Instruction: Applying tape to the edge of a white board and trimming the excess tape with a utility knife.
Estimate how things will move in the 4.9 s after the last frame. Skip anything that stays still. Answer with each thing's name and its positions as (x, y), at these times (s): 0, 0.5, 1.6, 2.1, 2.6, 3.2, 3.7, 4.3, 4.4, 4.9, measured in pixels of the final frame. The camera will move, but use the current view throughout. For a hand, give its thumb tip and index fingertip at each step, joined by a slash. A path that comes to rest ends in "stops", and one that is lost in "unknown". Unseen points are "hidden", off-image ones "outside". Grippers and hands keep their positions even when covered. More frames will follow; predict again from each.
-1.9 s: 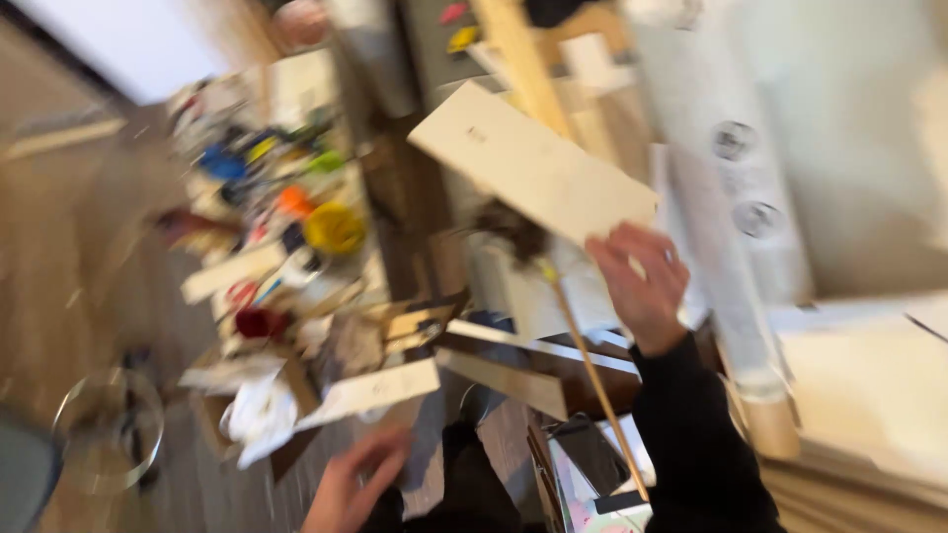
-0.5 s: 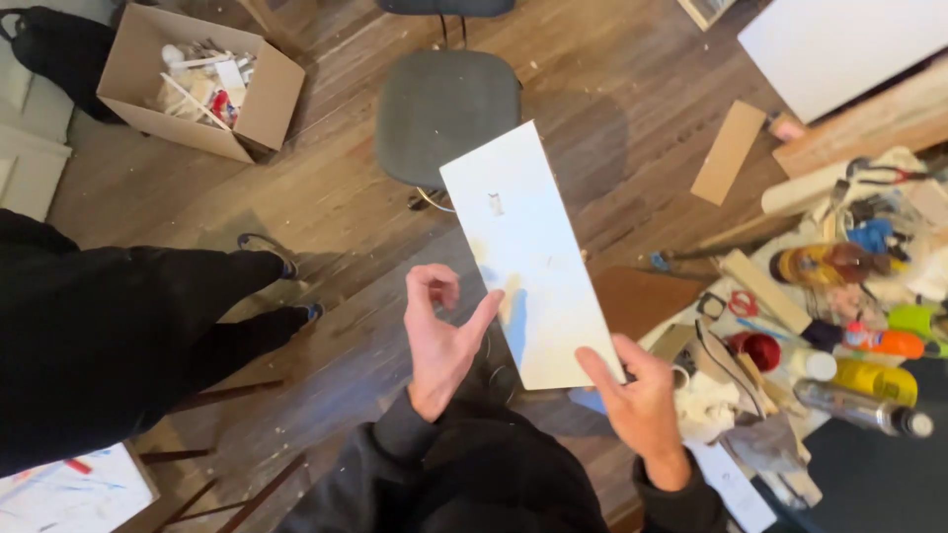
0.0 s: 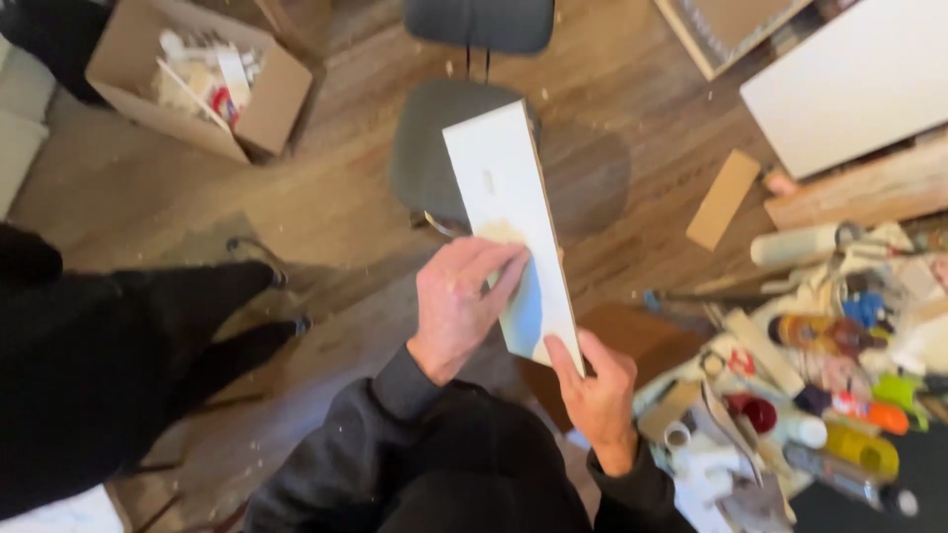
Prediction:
white rectangular board: (511, 234) (545, 261) outside (323, 117) (277, 35) outside outside outside stops
roll of white tape: hidden hidden hidden (172, 12) (172, 12) outside outside outside outside (255, 59)
left hand: (518, 255)/(517, 245) (444, 271)/(446, 264) (590, 110)/(570, 69) (426, 160)/(395, 158) (368, 135)/(346, 122) (309, 53)/(293, 32) (377, 28)/outside (376, 26)/(297, 6) (343, 2)/(288, 2) (258, 32)/(237, 34)
right hand: (551, 336)/(562, 336) (587, 356)/(590, 349) (675, 85)/(667, 81) outside outside outside outside outside outside outside

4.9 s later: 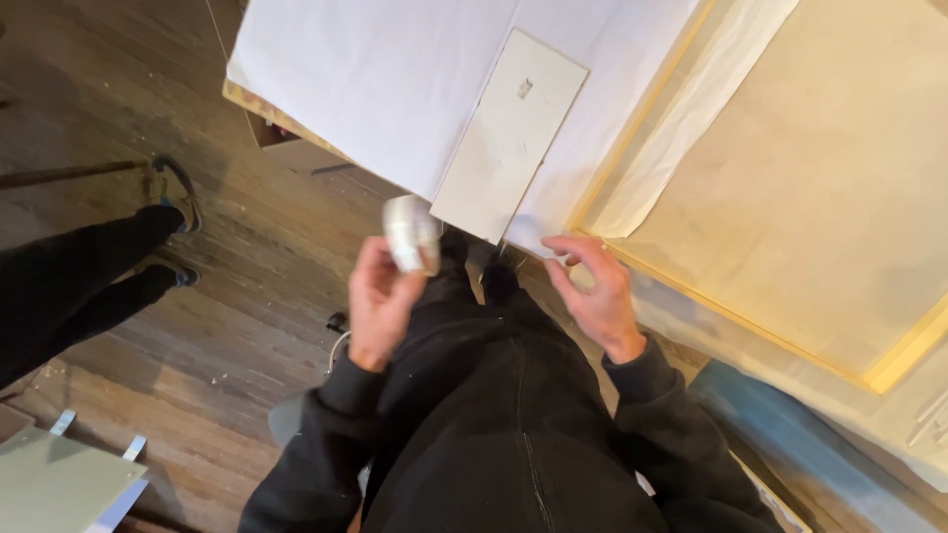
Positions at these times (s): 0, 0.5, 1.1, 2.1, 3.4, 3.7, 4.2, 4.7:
roll of white tape: (410, 235) (393, 227) (406, 203) (465, 264) (478, 292) (466, 303) (450, 301) (445, 299)
left hand: (436, 269)/(422, 243) (438, 218)/(406, 214) (446, 186)/(420, 193) (478, 310)/(488, 295) (514, 333)/(510, 315) (491, 334)/(496, 319) (476, 335)/(475, 316) (470, 321)/(469, 302)
right hand: (548, 261)/(545, 247) (471, 282)/(474, 231) (473, 235)/(485, 185) (485, 315)/(488, 286) (521, 315)/(517, 302) (504, 319)/(504, 304) (485, 317)/(485, 295) (475, 306)/(476, 296)

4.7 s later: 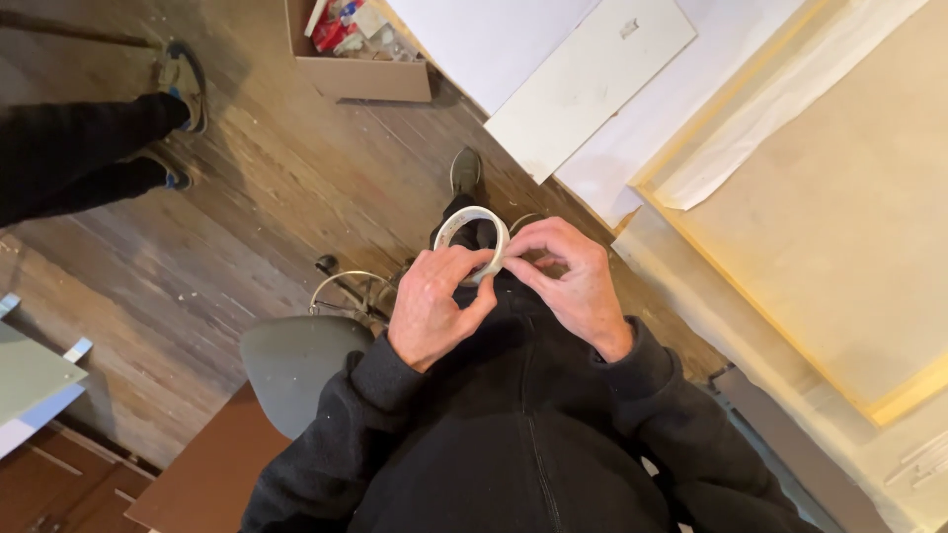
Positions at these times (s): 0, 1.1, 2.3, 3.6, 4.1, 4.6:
roll of white tape: (471, 246) (486, 196) (488, 192) stops
left hand: (491, 275)/(495, 254) (493, 202)/(496, 182) (490, 201)/(493, 169) stops
right hand: (501, 260)/(505, 248) (546, 154)/(559, 142) (548, 144)/(559, 129) (545, 144)/(558, 128) (543, 144)/(552, 133) (538, 135)/(552, 113)

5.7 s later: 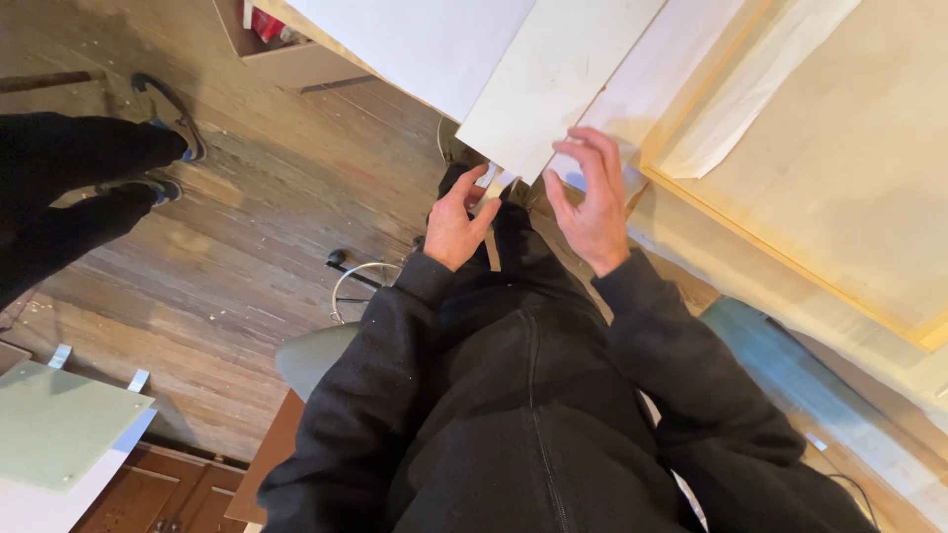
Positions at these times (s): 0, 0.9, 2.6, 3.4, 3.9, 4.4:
roll of white tape: (489, 191) (498, 202) hidden hidden (538, 151) (523, 208)
yellow and black utility knife: hidden hidden outside outside (315, 70) (527, 165)
left hand: (495, 202)/(483, 167) (505, 213)/(500, 185) outside outside (361, 155)/(360, 120) (527, 211)/(532, 179)
right hand: (545, 168)/(554, 143) (549, 225)/(548, 212) unknown

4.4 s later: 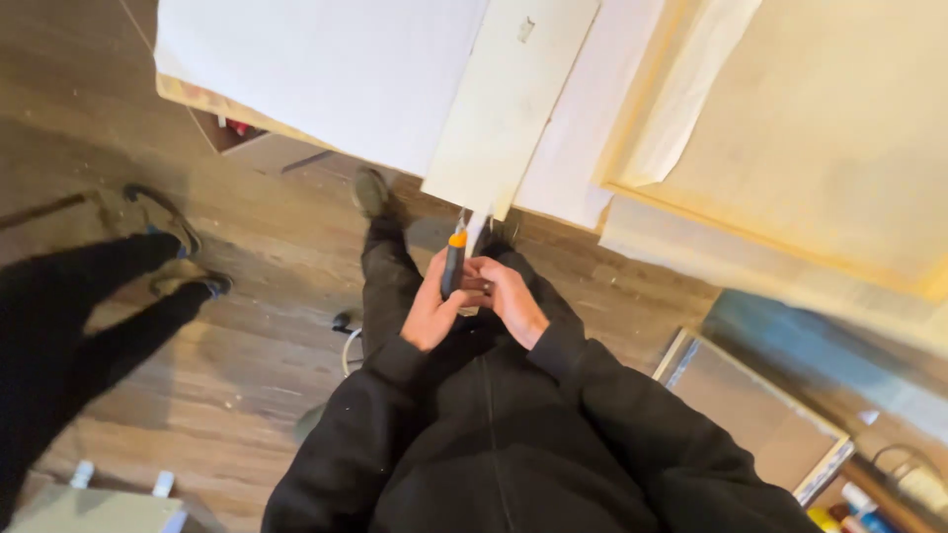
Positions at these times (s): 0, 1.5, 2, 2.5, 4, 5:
roll of white tape: (471, 289) (413, 224) (412, 227) (410, 229) (408, 226) (417, 229)
yellow and black utility knife: (455, 261) (357, 244) (351, 255) (343, 258) (341, 251) (475, 218)
left hand: (473, 294)/(473, 260) (425, 230)/(405, 191) (418, 233)/(396, 175) (415, 236)/(396, 176) (411, 236)/(392, 175) (423, 259)/(418, 227)
right hand: (477, 269)/(465, 265) (472, 223)/(456, 184) (476, 225)/(450, 181) (474, 225)/(447, 182) (471, 223)/(442, 182) (502, 235)/(510, 216)

